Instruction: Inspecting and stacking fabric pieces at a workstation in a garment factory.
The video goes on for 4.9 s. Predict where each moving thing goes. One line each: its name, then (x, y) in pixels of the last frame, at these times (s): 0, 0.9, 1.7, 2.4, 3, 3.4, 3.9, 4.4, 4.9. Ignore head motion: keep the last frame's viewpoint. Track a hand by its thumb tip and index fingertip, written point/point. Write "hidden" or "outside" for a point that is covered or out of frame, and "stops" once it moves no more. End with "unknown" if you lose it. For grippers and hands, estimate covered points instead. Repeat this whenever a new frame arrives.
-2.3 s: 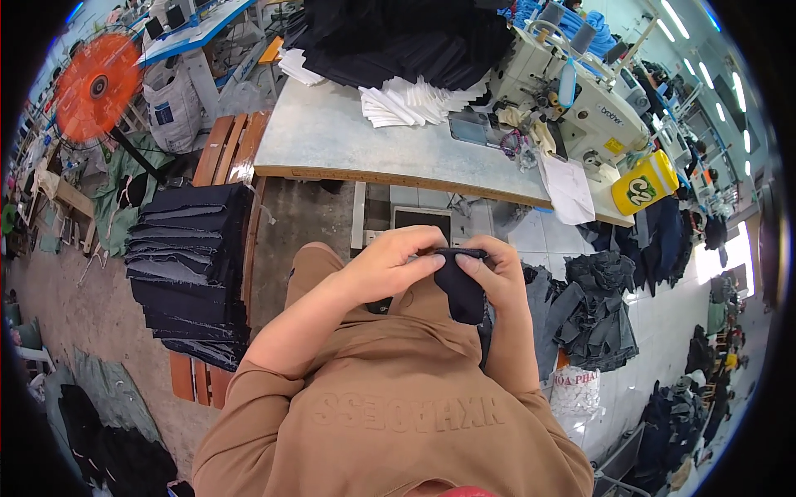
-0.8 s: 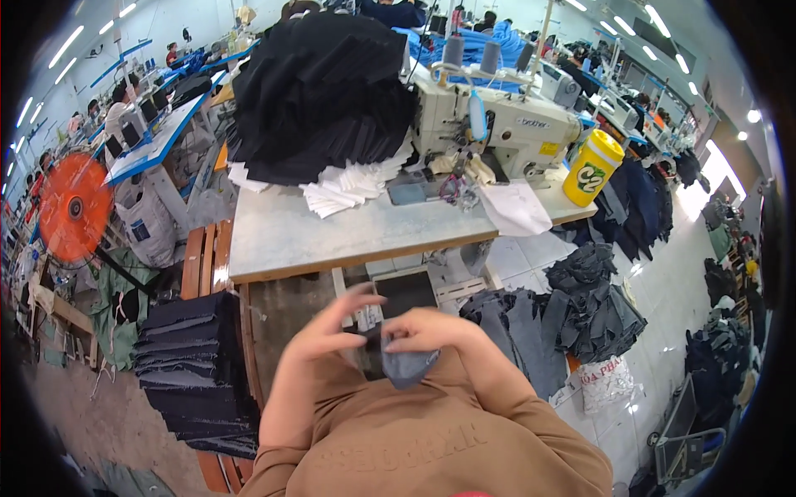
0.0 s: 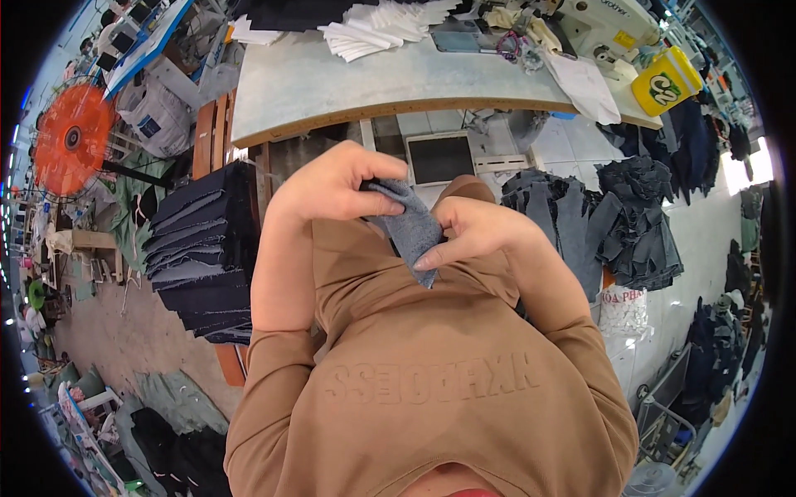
dark navy denim strip with gray reverse: (413, 229) (480, 166) (466, 209) (468, 228) (477, 226) (449, 228) (461, 176) (434, 129) (363, 90)
left hand: (393, 214)/(393, 196) (484, 232)/(465, 230) (458, 165)/(445, 167) (439, 173)/(427, 180) (446, 184)/(442, 187) (429, 191)/(449, 162) (417, 248)/(448, 236) (299, 162)/(299, 149) (303, 74)/(287, 63)
right hand: (428, 271)/(419, 261) (491, 115)/(491, 97) (467, 158)/(475, 140) (496, 161)/(488, 142) (465, 188)/(468, 184) (456, 182)/(454, 171) (573, 95)/(562, 92) (565, 92)/(551, 82) (437, 72)/(455, 83)

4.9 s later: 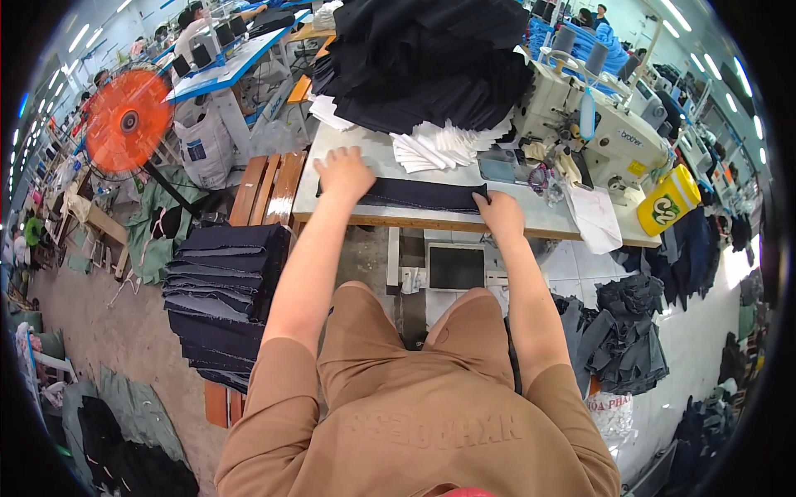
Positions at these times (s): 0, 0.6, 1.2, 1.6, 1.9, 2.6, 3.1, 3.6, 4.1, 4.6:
dark navy denim strip with gray reverse: (407, 194) (405, 204) (398, 194) (393, 202) (270, 235) (228, 239) (228, 239) (228, 239) hidden hidden
left hand: (365, 169)/(352, 154) (392, 179)/(363, 155) (353, 180)/(334, 162) (303, 202)/(302, 217) (179, 224)/(180, 218) (185, 258)/(168, 251) (334, 290)/(324, 278) (424, 327)/(421, 324) (412, 330)/(411, 326) (406, 331)/(408, 327)
right hand: (476, 195)/(488, 206) (405, 219)/(420, 185) (459, 217)/(461, 196) (464, 215)/(470, 199) (332, 245)/(322, 216) (554, 471)/outside (500, 484)/outside (564, 489)/outside (707, 412)/(695, 411) (535, 324)/(550, 318)

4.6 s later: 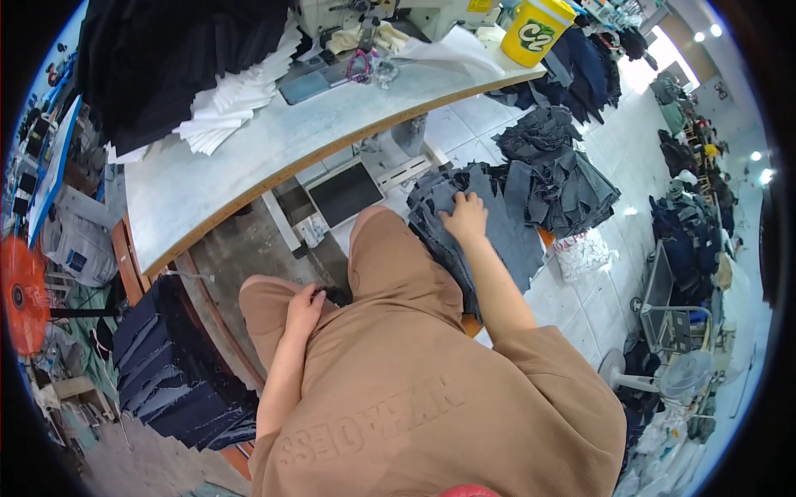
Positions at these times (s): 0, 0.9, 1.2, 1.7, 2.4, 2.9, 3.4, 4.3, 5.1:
dark navy denim strip with gray reverse: (479, 224) (413, 275) (420, 296) (332, 280) (346, 301) (352, 323) (338, 308) (306, 317) (365, 243)
left hand: (322, 294)/(322, 289) (359, 289)/(362, 260) (352, 291)/(353, 286) (267, 287)/(262, 282) (341, 301)/(339, 284) (346, 331)/(356, 319) (326, 309)/(331, 309) (288, 291)/(287, 284) (384, 310)/(367, 317)
right hand: (445, 211)/(458, 197) (402, 244)/(375, 255) (422, 283)/(414, 310) (355, 283)/(328, 279) (354, 287)/(347, 275) (357, 295)/(351, 289) (363, 292)/(367, 285) (353, 349)/(342, 338) (360, 198)/(352, 184)

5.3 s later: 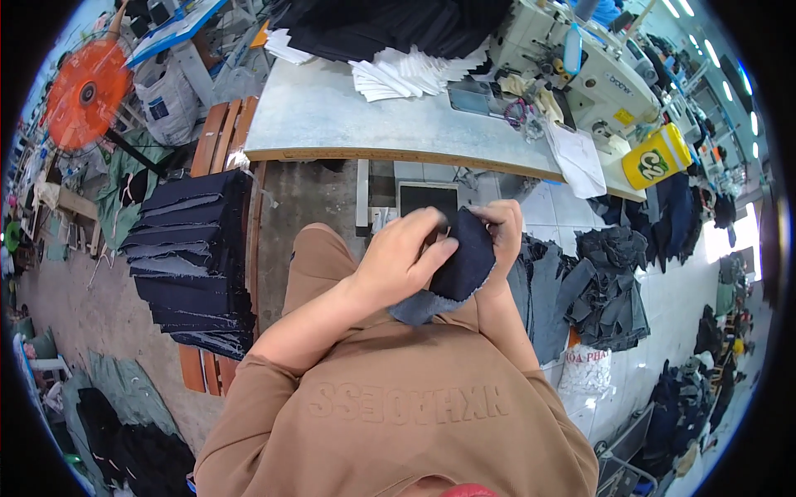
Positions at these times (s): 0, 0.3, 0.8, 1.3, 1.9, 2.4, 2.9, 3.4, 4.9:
dark navy denim strip with gray reverse: (458, 268) (448, 274) (451, 272) (449, 277) (456, 277) (456, 287) (455, 288) (473, 279) (456, 294)
left hand: (455, 253)/(439, 249) (448, 240)/(433, 243) (443, 233)/(436, 231) (442, 240)/(435, 237) (450, 247)/(440, 243) (435, 251)/(428, 246) (435, 256)/(429, 249) (441, 243)/(438, 243) (417, 265)/(450, 235)
right hand: (464, 226)/(471, 211) (458, 236)/(463, 219) (459, 236)/(463, 215) (460, 242)/(463, 226) (463, 240)/(467, 229) (461, 254)/(457, 237) (457, 248)/(459, 245) (474, 238)/(474, 239) (436, 259)/(438, 256)

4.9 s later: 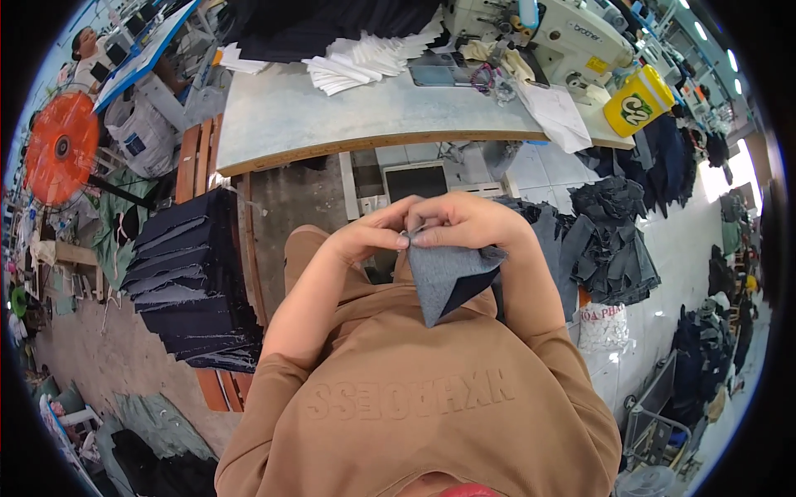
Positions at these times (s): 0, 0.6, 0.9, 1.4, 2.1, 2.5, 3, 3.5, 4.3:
dark navy denim strip with gray reverse: (446, 273) (407, 240) (385, 232) (379, 213) (453, 222) (457, 226) (458, 225) (456, 232) (456, 265)
left hand: (401, 250)/(432, 214) (376, 247)/(390, 239) (366, 224)/(375, 220) (350, 198)/(355, 187) (437, 184)/(431, 176) (438, 188)/(427, 193) (442, 197)/(432, 200) (432, 201)/(421, 197) (425, 228)/(419, 226)
right hand: (419, 241)/(422, 237) (441, 266)/(431, 254) (423, 298)/(417, 286) (430, 281)/(420, 260) (451, 173)/(462, 162) (445, 191)/(448, 165) (448, 194)/(455, 176) (444, 203)/(452, 185) (440, 231)/(445, 227)

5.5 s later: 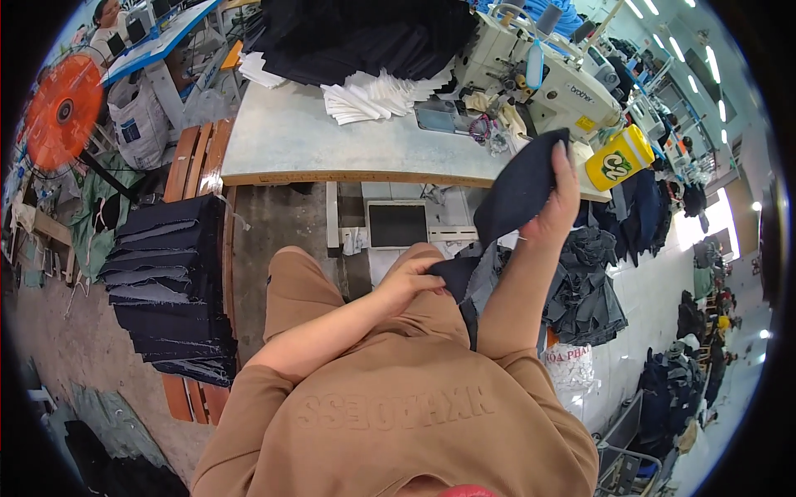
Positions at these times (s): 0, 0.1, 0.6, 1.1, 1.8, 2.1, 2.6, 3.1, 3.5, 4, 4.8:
dark navy denim strip with gray reverse: (501, 216) (506, 207) (349, 151) (366, 156) (346, 156) (346, 153) (261, 195) (149, 321) (166, 318) (159, 317) hidden
left hand: (438, 280)/(449, 264) (398, 256)/(407, 239) (280, 135)/(272, 121) (350, 145)/(321, 115) (309, 137)/(287, 113) (287, 147)/(254, 134) (180, 207)/(171, 202) (111, 315)/(106, 309) (123, 314)/(113, 314) (89, 296)/(86, 288) (247, 232)/(256, 227)
right hand: (557, 150)/(554, 134) (579, 156)/(578, 145) (434, 149)/(447, 158) (422, 147)/(441, 128) (396, 190)/(407, 150) (433, 151)/(431, 137) (363, 193)/(362, 184) (220, 328)/(189, 324) (237, 336)/(208, 331) (347, 280)/(335, 268) (506, 288)/(514, 282)

